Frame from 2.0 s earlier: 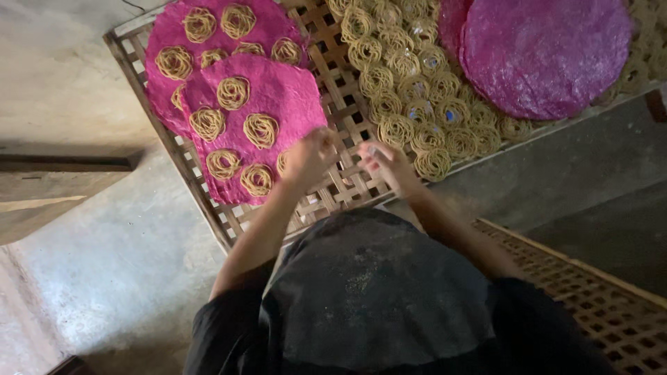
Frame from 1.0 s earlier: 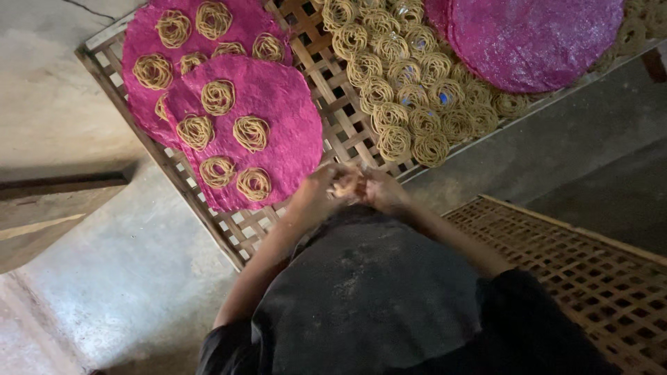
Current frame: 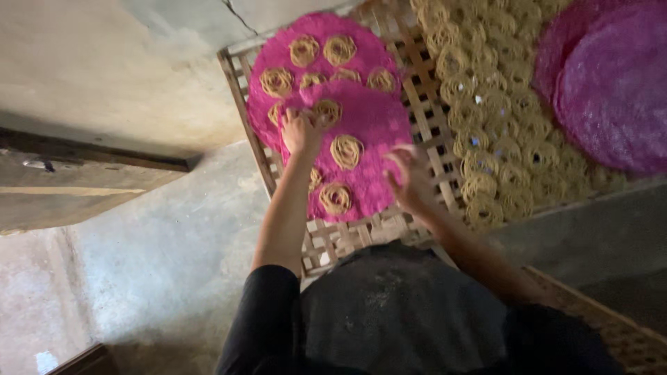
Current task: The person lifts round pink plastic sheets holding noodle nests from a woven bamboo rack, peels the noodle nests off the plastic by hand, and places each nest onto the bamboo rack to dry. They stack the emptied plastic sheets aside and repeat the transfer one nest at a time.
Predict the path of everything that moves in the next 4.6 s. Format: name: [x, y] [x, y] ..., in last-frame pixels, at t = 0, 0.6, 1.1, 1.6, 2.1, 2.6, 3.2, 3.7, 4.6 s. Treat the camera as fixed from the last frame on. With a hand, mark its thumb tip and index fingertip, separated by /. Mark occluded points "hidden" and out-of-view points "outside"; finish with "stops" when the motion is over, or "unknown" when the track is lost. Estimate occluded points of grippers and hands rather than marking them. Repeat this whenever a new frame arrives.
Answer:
round pink plastic sheet: [349, 152] [346, 151] [345, 154] [346, 148] [348, 152] [334, 154] [336, 153] [336, 150] [329, 127]
round pink plastic sheet: [323, 79] [323, 79] [321, 84] [323, 74] [325, 79] [294, 88] stops
yellow noodle nest: [325, 112] [408, 21] outside outside stops
yellow noodle nest: [346, 152] [346, 152] [346, 152] [346, 149] [345, 145] [385, 103] [406, 28] [412, 24] [412, 24]
yellow noodle nest: [296, 141] [296, 141] [296, 141] [296, 141] [296, 141] [296, 141] [296, 141] [296, 141] [417, 53]
left hand: [323, 122]/[309, 118] [279, 104]/[251, 94] [268, 119]/[260, 120] [268, 108]/[256, 100] [265, 92]/[258, 91] [248, 123]/[226, 112] [278, 152]/[267, 153] [276, 164]/[268, 142] [272, 164]/[262, 156]
right hand: [385, 171]/[387, 157] [401, 21]/[405, 23] outside [345, 168]/[343, 148] [350, 150]/[350, 152] [387, 96]/[390, 89] [412, 14]/outside [337, 124]/[333, 117] [418, 40]/[417, 25]

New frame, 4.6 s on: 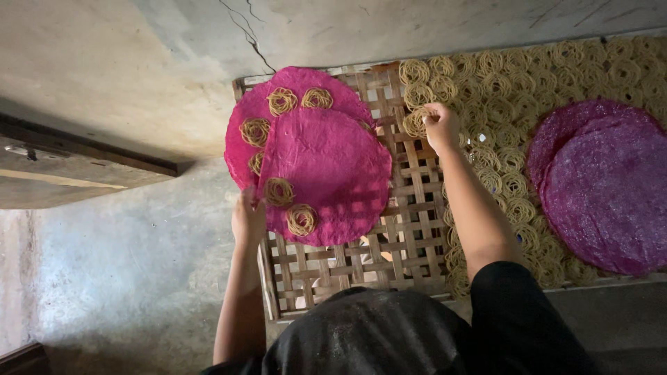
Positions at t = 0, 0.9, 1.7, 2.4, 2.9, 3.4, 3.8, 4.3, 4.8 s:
round pink plastic sheet: [325, 175] [325, 174] [342, 176] [317, 208] [408, 194] [618, 187] [641, 221] stops
yellow noodle nest: [278, 191] [400, 155] [427, 146] stops
yellow noodle nest: [301, 219] [301, 219] [345, 214] [429, 171] stops
yellow noodle nest: hidden hidden hidden hidden [337, 168] [337, 168] [335, 162] [404, 202] [432, 196]
left hand: [263, 199]/[254, 189] [264, 204]/[266, 196] [315, 215]/[323, 201] [267, 231]/[269, 225] [375, 217]/[370, 191] [337, 188]/[328, 174] [331, 152]/[319, 151] [326, 177]/[321, 163] [304, 172]/[298, 177]
right hand: [421, 111]/[422, 98] [405, 153]/[397, 152] [338, 213]/[335, 212] [426, 167]/[442, 147] [448, 174]/[438, 166] [634, 232]/[654, 213] [480, 208]/[484, 196] [409, 190]/[402, 189] [429, 197]/[436, 180]

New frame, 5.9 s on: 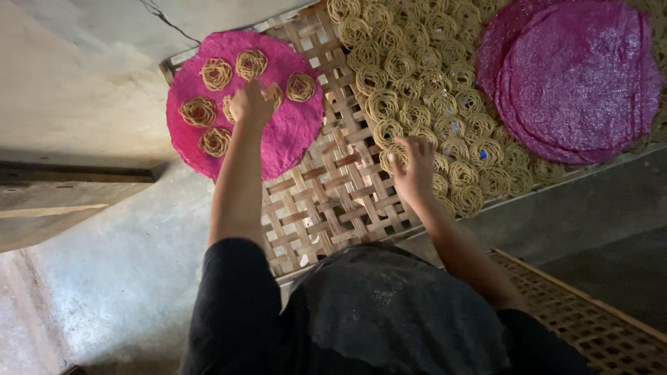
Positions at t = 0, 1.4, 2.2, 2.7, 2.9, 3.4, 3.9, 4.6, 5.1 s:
yellow noodle nest: [270, 97] [402, 185] [402, 184] [402, 184] [402, 184] [402, 184] [402, 184] hidden hidden
yellow noodle nest: [300, 87] [301, 88] [410, 207] [410, 203] [408, 204] hidden hidden hidden hidden
yellow noodle nest: [215, 142] [215, 142] [215, 142] [218, 139] [217, 143] [412, 202] [414, 211] hidden hidden
yellow noodle nest: [251, 64] [251, 64] [251, 64] [251, 64] [251, 64] [251, 64] [251, 64] [248, 61] [281, 30]
left hand: [274, 88]/[262, 88] [306, 77]/[297, 72] [306, 158]/[296, 135] [215, 129]/[199, 125] [226, 131]/[217, 128] [362, 204]/[360, 181] [306, 176]/[294, 153] [236, 168]/[204, 170] [237, 177]/[237, 180]
right hand: [392, 155]/[398, 139] [411, 177]/[413, 161] [406, 207]/[407, 194] [410, 204]/[412, 189] [391, 202]/[391, 186] [416, 199]/[413, 190] [415, 218]/[418, 203] [251, 78]/[246, 69] [285, 5]/[281, 9]

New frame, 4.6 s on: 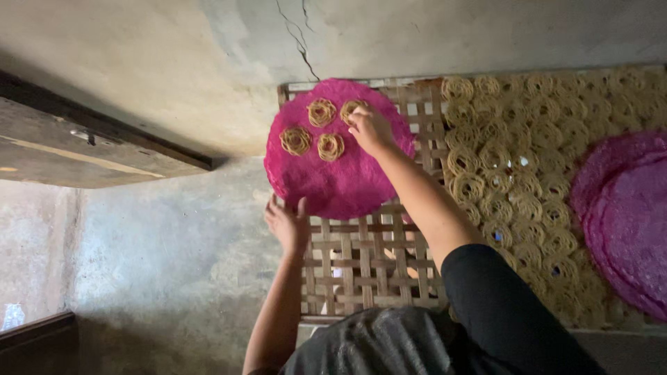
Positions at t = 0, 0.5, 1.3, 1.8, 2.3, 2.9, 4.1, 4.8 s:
round pink plastic sheet: [339, 148] [340, 157] [350, 181] [343, 186] stops
yellow noodle nest: [354, 111] [392, 94] [427, 91] stops
yellow noodle nest: [321, 111] [321, 111] [302, 164] [368, 124] [396, 93] [401, 92] stops
yellow noodle nest: [295, 141] [295, 141] [295, 141] [295, 141] [295, 141] [369, 145] [377, 96] [377, 96]
yellow noodle nest: [330, 146] [330, 146] [330, 146] [330, 146] [330, 146] [330, 146] [341, 182] [363, 114]
left hand: [306, 198]/[277, 190] [303, 206]/[301, 208] [287, 174]/[284, 172] [273, 180]/[271, 176] [286, 208]/[280, 208] [289, 207]/[290, 199] [297, 204]/[315, 197] [293, 218]/[308, 212]
right hand: [349, 125]/[348, 116] [403, 76]/[397, 77] [308, 170]/[310, 159] [379, 116]/[377, 116] [407, 85]/[409, 79] [372, 135]/[366, 141] [352, 169]/[349, 169] [364, 109]/[360, 109]

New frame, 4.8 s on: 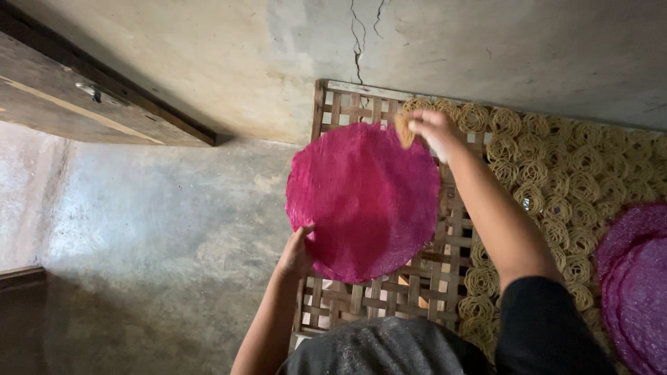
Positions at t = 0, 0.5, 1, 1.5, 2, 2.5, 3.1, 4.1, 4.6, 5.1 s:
round pink plastic sheet: [363, 202] [363, 202] [435, 199] [656, 279] [642, 283] stops
yellow noodle nest: [404, 129] [393, 105] stops
yellow noodle nest: hidden hidden [335, 167] [335, 167] [335, 167] [335, 167] [374, 149] [372, 106] stops
yellow noodle nest: hidden hidden [322, 196] [322, 196] [322, 196] [322, 196] [322, 196] [334, 194] [345, 107] [343, 101]
left hand: [310, 225]/[325, 220] [315, 234]/[322, 231] [386, 205]/[392, 188] [391, 94]/[389, 85] [389, 95]/[388, 86] [302, 187]/[296, 182] [288, 199]/[306, 192] [302, 209]/[310, 205] [286, 218]/[293, 211] [292, 234]/[300, 229]
right hand: [407, 125]/[402, 124] [398, 100]/[397, 81] [482, 216]/[478, 204] outside [629, 263]/[656, 276] [350, 174]/[350, 164] [385, 141]/[378, 137] [323, 203]/[324, 193] [346, 90]/[341, 87] [344, 110]/[341, 97]

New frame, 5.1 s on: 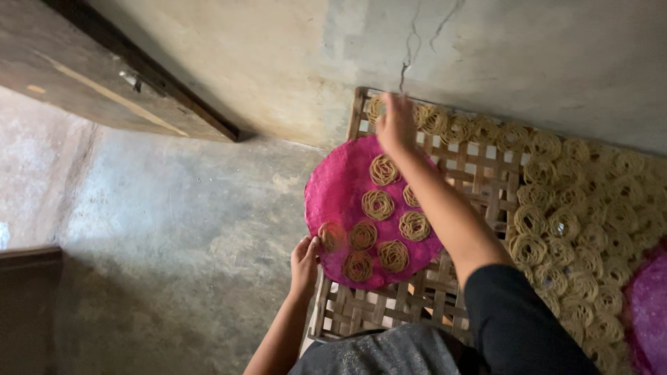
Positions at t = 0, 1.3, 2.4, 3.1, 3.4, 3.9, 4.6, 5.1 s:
round pink plastic sheet: [375, 213] [388, 222] [388, 222] [388, 222] [385, 222] [408, 228] [372, 207] [374, 201]
yellow noodle nest: [414, 195] [406, 192] [477, 158] [491, 159] [491, 159] [491, 159] [491, 159] hidden
yellow noodle nest: [377, 204] [372, 204] [379, 215] [444, 221] [506, 188] [519, 195] hidden hidden
yellow noodle nest: [385, 170] [385, 170] [385, 170] [385, 170] [385, 170] [415, 188] [478, 178] [485, 183]
yellow noodle nest: [414, 226] [414, 226] [414, 226] [414, 226] [414, 226] [414, 226] [414, 226] [396, 215]
left hand: [317, 237]/[325, 233] [374, 207]/[374, 190] [378, 220]/[377, 214] [387, 208]/[382, 193] [342, 189]/[321, 160] [379, 191]/[384, 181] [311, 215]/[314, 209] [335, 236]/[347, 230]
right hand: [381, 118]/[379, 106] [408, 196]/[411, 189] [484, 153]/[488, 148] [449, 215]/[442, 212] [506, 184]/[513, 172] [404, 190]/[412, 179] [486, 174]/[496, 164] [378, 227]/[377, 223]

